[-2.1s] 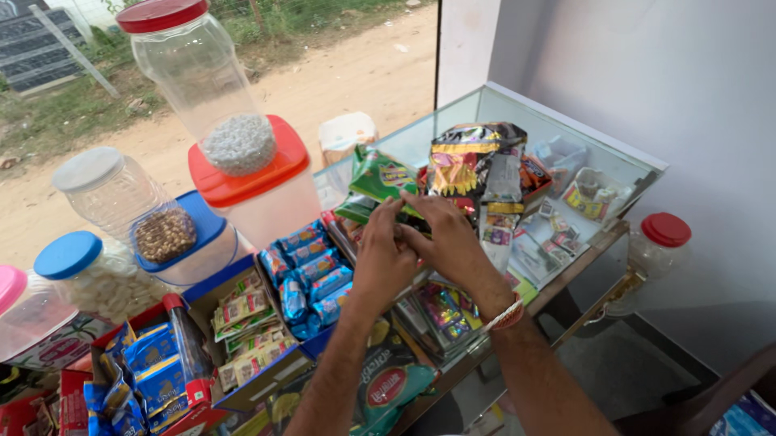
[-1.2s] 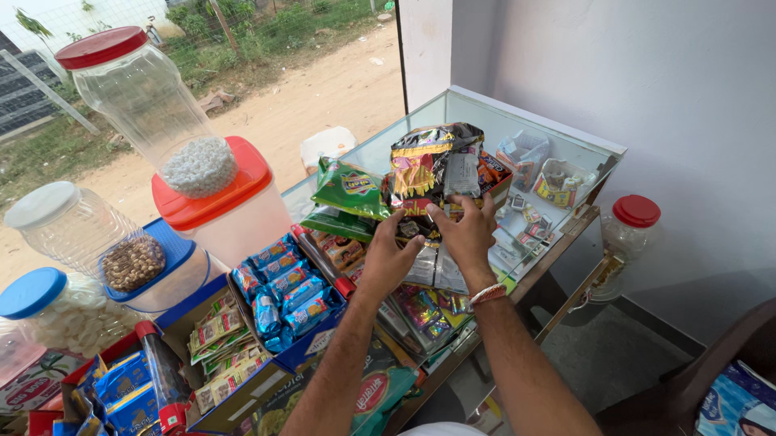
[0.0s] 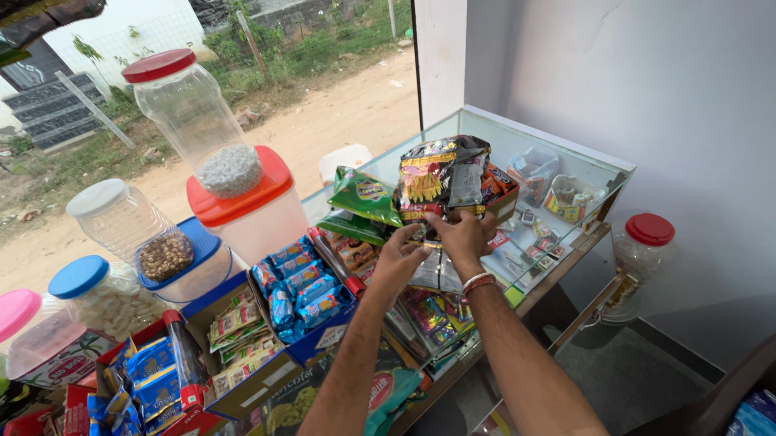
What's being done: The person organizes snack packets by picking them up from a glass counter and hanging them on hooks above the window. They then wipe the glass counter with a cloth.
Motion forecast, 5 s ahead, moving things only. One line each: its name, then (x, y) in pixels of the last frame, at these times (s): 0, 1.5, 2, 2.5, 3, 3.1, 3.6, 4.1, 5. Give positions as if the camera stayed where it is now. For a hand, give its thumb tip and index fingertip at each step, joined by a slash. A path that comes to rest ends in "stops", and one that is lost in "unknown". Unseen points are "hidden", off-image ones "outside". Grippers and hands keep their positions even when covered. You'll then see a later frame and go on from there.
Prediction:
black finger chips packet strip: (441, 184) (294, 102) (86, 15) outside outside outside outside outside outside
left hand: (428, 251)/(417, 227) (252, 147)/(274, 130) outside outside unknown
right hand: (428, 218)/(451, 221) (378, 86)/(359, 83) (295, 46)/(289, 56) (168, 31)/(168, 13) outside outside outside outside outside

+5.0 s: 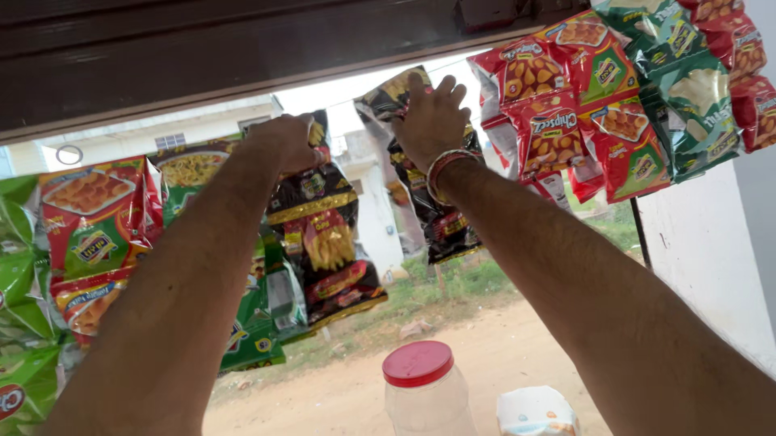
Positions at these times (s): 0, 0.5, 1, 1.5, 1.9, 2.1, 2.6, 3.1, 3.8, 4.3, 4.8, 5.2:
black finger chips packet strip: (424, 170) (414, 170) (425, 158) (443, 148) (437, 168) (432, 164) (435, 167) (437, 161) (452, 154) (451, 154) (451, 154) hidden
black finger chips packet strip: (318, 218) (310, 209) (315, 207) (313, 207) (315, 208) (316, 209) (316, 207) (320, 200) (372, 186) (380, 183) (413, 300) hidden
left hand: (323, 161)/(307, 126) (289, 147)/(248, 126) (301, 167)/(256, 133) (298, 180)/(257, 135) (307, 187)/(275, 148) (319, 188)/(295, 147) (303, 176)/(256, 143) (312, 172)/(272, 135) (359, 157)/(332, 119) (373, 186)/(348, 150) outside outside
right hand: (399, 124)/(419, 79) (410, 132)/(450, 136) (425, 122)/(424, 126) (452, 107)/(453, 110) (450, 149)/(468, 133) (433, 136)/(458, 97) (401, 176)/(399, 142) (416, 163)/(410, 116) (436, 153)/(420, 110) (434, 187)/(434, 132) outside outside

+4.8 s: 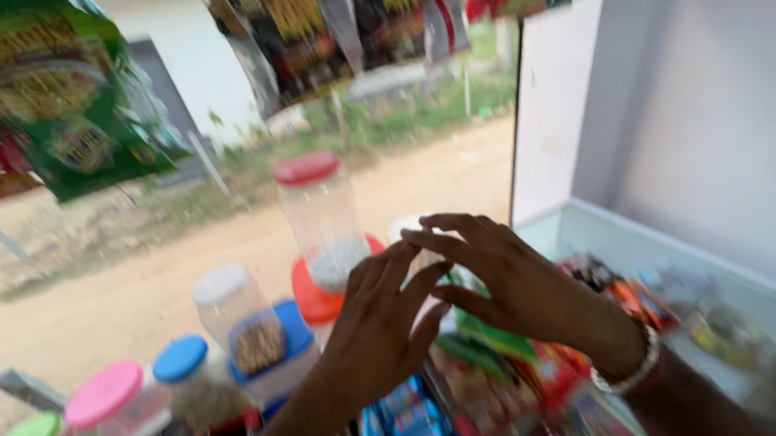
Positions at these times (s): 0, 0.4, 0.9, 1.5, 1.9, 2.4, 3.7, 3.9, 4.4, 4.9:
green noodles packet strip: (483, 333) (483, 333) (508, 318) (515, 335) (510, 352) (519, 370) (392, 382) (389, 380) (396, 373) (379, 363)
left hand: (442, 311)/(442, 258) (530, 411)/(530, 371) (516, 356)/(491, 317) (552, 383)/(519, 338) outside/(550, 382) outside/(532, 433) (356, 433)/(332, 392) (341, 432)/(316, 390) outside/(303, 391) (351, 423)/(293, 389)
right hand: (436, 294)/(411, 231) (530, 391)/(509, 339) (537, 410)/(543, 349) (596, 366)/(562, 348) (586, 352)/(561, 341) (563, 374)/(554, 360) (567, 379)/(541, 369) (569, 373)/(544, 364) (569, 369)/(553, 371) (503, 388)/(550, 327)

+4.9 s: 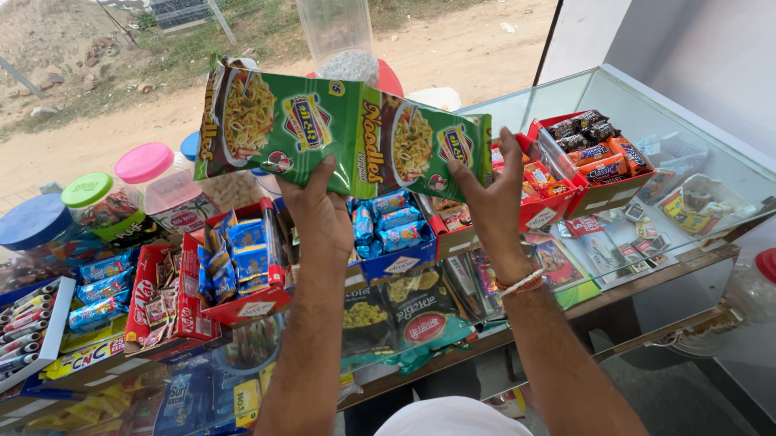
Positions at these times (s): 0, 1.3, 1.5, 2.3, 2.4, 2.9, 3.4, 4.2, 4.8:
green noodles packet strip: (361, 139) (312, 127) (289, 139) (249, 137) (239, 129) (236, 71) outside outside outside
left hand: (333, 161)/(292, 136) (329, 161)/(294, 130) (310, 169)/(270, 139) (269, 165)/(219, 140) (263, 154)/(214, 128) (173, 44)/(139, 10) outside outside outside
right hand: (454, 164)/(506, 130) (364, 213)/(414, 138) (358, 206)/(395, 136) (341, 194)/(345, 119) (332, 191)/(333, 112) (318, 93)/(335, 4) (288, 13)/outside outside outside

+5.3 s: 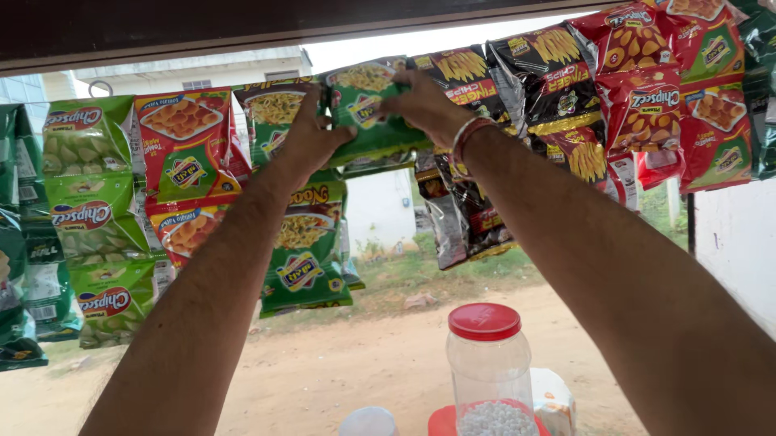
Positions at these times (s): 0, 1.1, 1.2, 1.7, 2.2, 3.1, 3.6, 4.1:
green noodles packet strip: (373, 115) (375, 119) (375, 120) (374, 114) (373, 117) (385, 142) hidden hidden
left hand: (351, 134)/(321, 88) (368, 212)/(360, 208) (373, 205)/(366, 207) (369, 174)/(372, 170) (365, 173)/(366, 175) (419, 252)/(415, 228) outside outside
right hand: (378, 111)/(391, 84) (420, 135)/(429, 126) (420, 138)/(430, 127) (407, 153)/(410, 136) (404, 150)/(414, 143) (411, 235)/(413, 211) outside outside

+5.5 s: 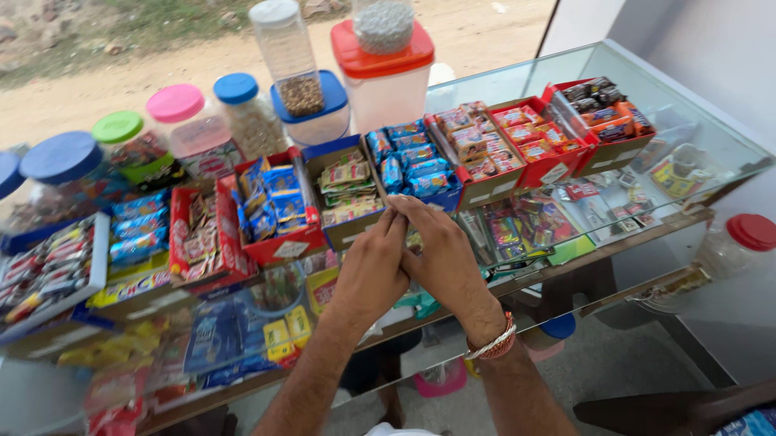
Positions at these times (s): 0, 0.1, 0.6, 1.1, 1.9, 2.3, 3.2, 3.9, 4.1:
left hand: (397, 257)/(402, 208) (393, 269)/(398, 217) (316, 279)/(318, 228) (278, 294)/(284, 238) outside unknown
right hand: (398, 246)/(394, 197) (394, 258)/(390, 208) (307, 273)/(302, 221) (258, 283)/(263, 228) unknown

